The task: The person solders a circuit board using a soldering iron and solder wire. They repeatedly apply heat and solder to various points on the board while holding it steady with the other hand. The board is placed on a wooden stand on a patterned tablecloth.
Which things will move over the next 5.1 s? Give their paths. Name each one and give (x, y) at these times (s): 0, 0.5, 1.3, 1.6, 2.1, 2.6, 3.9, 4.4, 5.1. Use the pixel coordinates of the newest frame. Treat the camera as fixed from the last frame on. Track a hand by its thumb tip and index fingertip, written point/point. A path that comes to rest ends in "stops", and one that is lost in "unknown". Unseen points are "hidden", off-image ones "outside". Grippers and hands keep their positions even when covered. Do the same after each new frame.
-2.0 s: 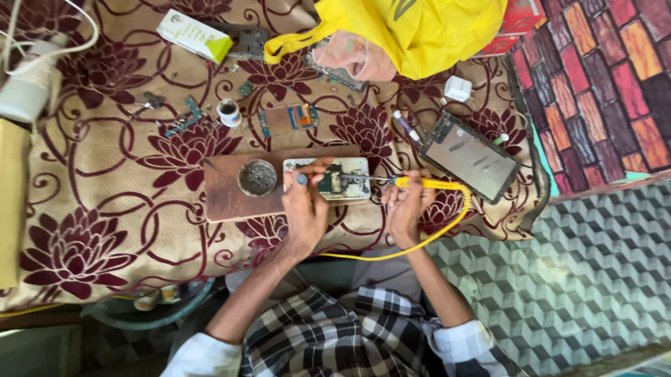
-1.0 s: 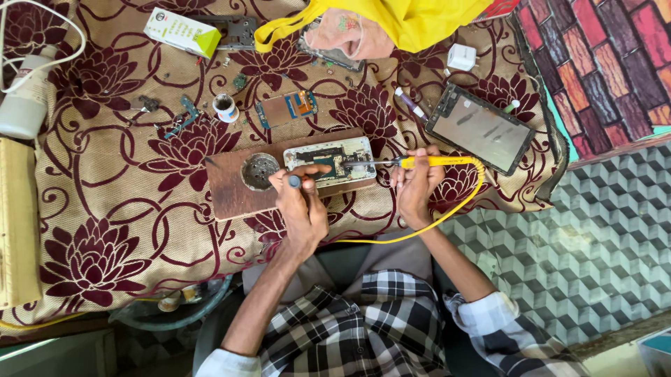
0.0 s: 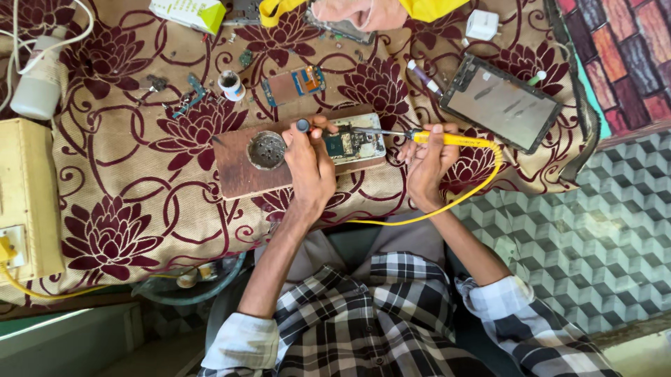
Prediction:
small orange and grey screwdriver: (306, 127) (311, 129) (315, 145) (331, 153) (328, 156) (331, 153) (332, 158) (337, 157) (320, 160)
left hand: (312, 140)/(316, 126) (316, 141)/(322, 129) (318, 158)/(327, 134) (325, 166)/(339, 144) (324, 168)/(336, 143) (322, 167)/(338, 140) (321, 165)/(335, 136) (323, 162)/(340, 136) (318, 157)/(334, 140)
right hand: (440, 128)/(429, 133) (432, 132)/(425, 140) (434, 127)/(421, 133) (425, 128)/(415, 138) (431, 127)/(420, 135) (435, 127)/(425, 134) (433, 130)/(426, 141) (435, 127)/(424, 136) (426, 127)/(418, 139)

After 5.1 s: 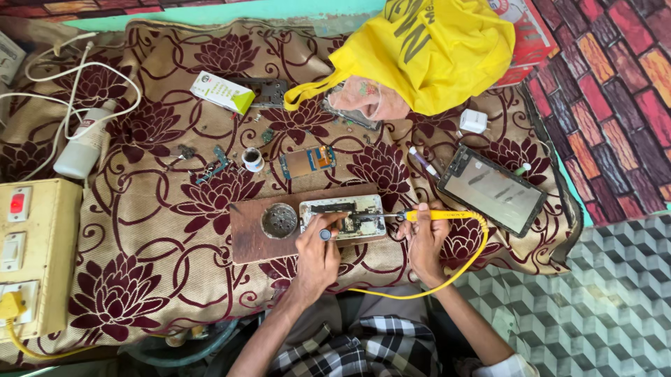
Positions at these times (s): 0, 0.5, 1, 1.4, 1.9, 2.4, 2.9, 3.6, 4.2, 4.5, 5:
small orange and grey screwdriver: (327, 232) (320, 238) (309, 227) (319, 232) (329, 236) (337, 238) (337, 238) (333, 239) stops
left hand: (326, 229)/(341, 215) (323, 230)/(338, 217) (318, 223)/(327, 217) (325, 229)/(335, 221) (325, 232)/(341, 221) stops

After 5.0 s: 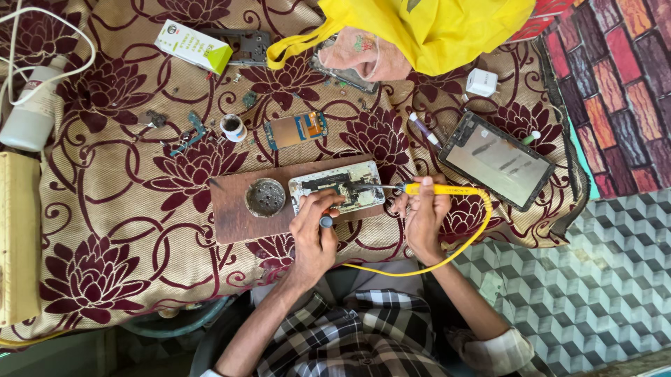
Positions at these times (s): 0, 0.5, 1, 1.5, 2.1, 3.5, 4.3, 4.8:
yellow soldering iron: (420, 188) (425, 188) (420, 189) (423, 192) (423, 189) (437, 176) (434, 183) (435, 187)
small orange and grey screwdriver: (327, 220) (329, 219) (334, 222) (335, 222) (337, 222) (311, 208) (316, 215) (318, 214)
left hand: (323, 212)/(340, 197) (324, 211)/(341, 197) (324, 212)/(344, 199) (325, 214)/(343, 201) (326, 212)/(344, 201) (320, 207)/(318, 195) (322, 215)/(329, 200) (325, 214)/(334, 204)
right hand: (428, 182)/(414, 186) (435, 179)/(424, 184) (425, 178)/(416, 190) (426, 179)/(421, 191) (425, 178)/(419, 186) (453, 168)/(435, 170) (451, 175)/(430, 173) (455, 185)/(436, 182)

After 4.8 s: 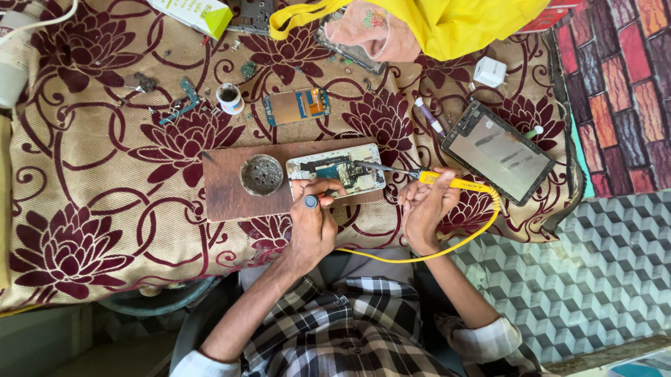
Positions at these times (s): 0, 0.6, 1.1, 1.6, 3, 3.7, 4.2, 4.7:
yellow soldering iron: (432, 178) (437, 182) (426, 186) (427, 191) (418, 219) (417, 212) (410, 213) (399, 223)
small orange and grey screwdriver: (313, 200) (318, 201) (312, 195) (307, 192) (328, 188) (330, 193) (331, 195) (335, 196)
left hand: (320, 200)/(331, 190) (319, 200)/(331, 195) (320, 197)/(329, 184) (319, 190)/(325, 189) (332, 200)/(343, 181) stops
right hand: (452, 177)/(433, 173) (466, 181)/(442, 172) (446, 178)/(430, 179) (447, 184)/(432, 185) (424, 218)/(426, 215) (424, 214)/(414, 211) (416, 213)/(412, 214) (402, 221)/(402, 234)

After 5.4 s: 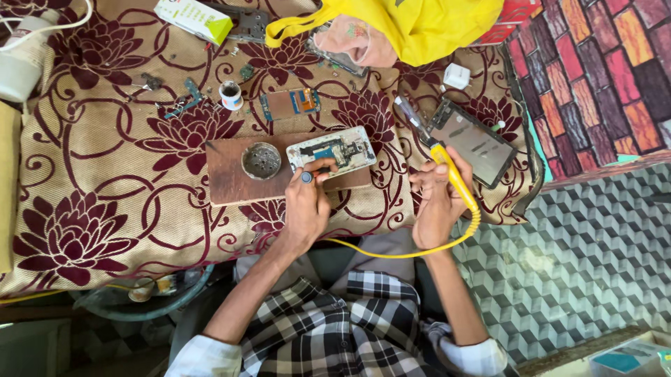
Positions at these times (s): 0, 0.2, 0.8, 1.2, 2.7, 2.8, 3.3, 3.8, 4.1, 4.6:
yellow soldering iron: (441, 158) (430, 160) (458, 151) (446, 156) (467, 158) (468, 158) (475, 158) (473, 160) (497, 164) (478, 164)
small orange and grey screwdriver: (309, 176) (311, 175) (306, 169) (301, 143) (319, 157) (319, 157) (323, 147) (337, 156) (330, 166) (316, 185)
blue L-shaped circuit board: (328, 154) (328, 154) (328, 154) (328, 154) (326, 162) (327, 164) (324, 145) (322, 124) (320, 111) (324, 151)
opened white phone body: (331, 154) (331, 150) (333, 155) (331, 153) (345, 160) stops
left hand: (317, 178)/(321, 157) (315, 185)/(323, 162) (311, 175)/(323, 162) (314, 144)/(326, 138) (310, 175)/(306, 166) (313, 175)/(306, 163) (313, 158)/(315, 157) (309, 170)/(316, 171) (310, 153)/(316, 144) (318, 187)/(305, 187)
right hand: (445, 167)/(447, 150) (447, 162)/(433, 153) (476, 158)/(461, 144) (456, 163)/(452, 152) (480, 166)/(475, 152) (481, 167)/(475, 150) (488, 166)/(483, 151) (488, 171)/(481, 154) (513, 183)/(506, 159) (490, 176)/(484, 159)

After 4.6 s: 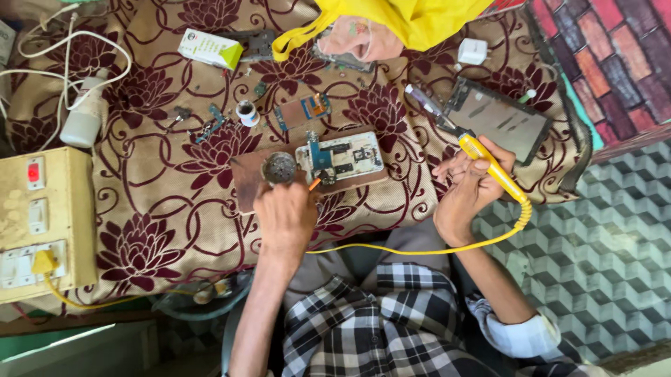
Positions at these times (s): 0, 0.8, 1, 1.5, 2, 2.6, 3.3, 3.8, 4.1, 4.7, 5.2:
yellow soldering iron: (473, 149) (471, 152) (474, 151) (379, 184) (360, 200) (365, 237) (390, 244) (392, 271) (400, 270) (399, 277) (411, 260)
small orange and grey screwdriver: (313, 184) (314, 172) (314, 178) (250, 177) (272, 177) (299, 209) (303, 247) (315, 252) (320, 258) (334, 261) (336, 260)
round metal tin: (279, 169) (279, 169) (279, 169) (279, 169) (292, 163) (312, 169) (316, 190) (323, 187) (329, 189) (336, 197) (339, 195)
left hand: (316, 186)/(301, 187) (314, 175)/(304, 183) (324, 179)/(309, 176) (288, 195)/(232, 163) (303, 180)/(271, 169) (322, 196)/(288, 165) (327, 206)/(281, 182) (321, 203)/(293, 190) (316, 207)/(302, 195) (325, 212)/(318, 202) (311, 218)/(324, 203)
right hand: (484, 160)/(482, 142) (489, 170)/(481, 147) (492, 164)/(484, 146) (377, 189)/(380, 174) (355, 202)/(355, 188) (360, 246)/(365, 224) (392, 266)/(398, 232) (393, 278)/(400, 261) (404, 275)/(410, 259) (401, 285)/(406, 261) (411, 257)/(413, 246)

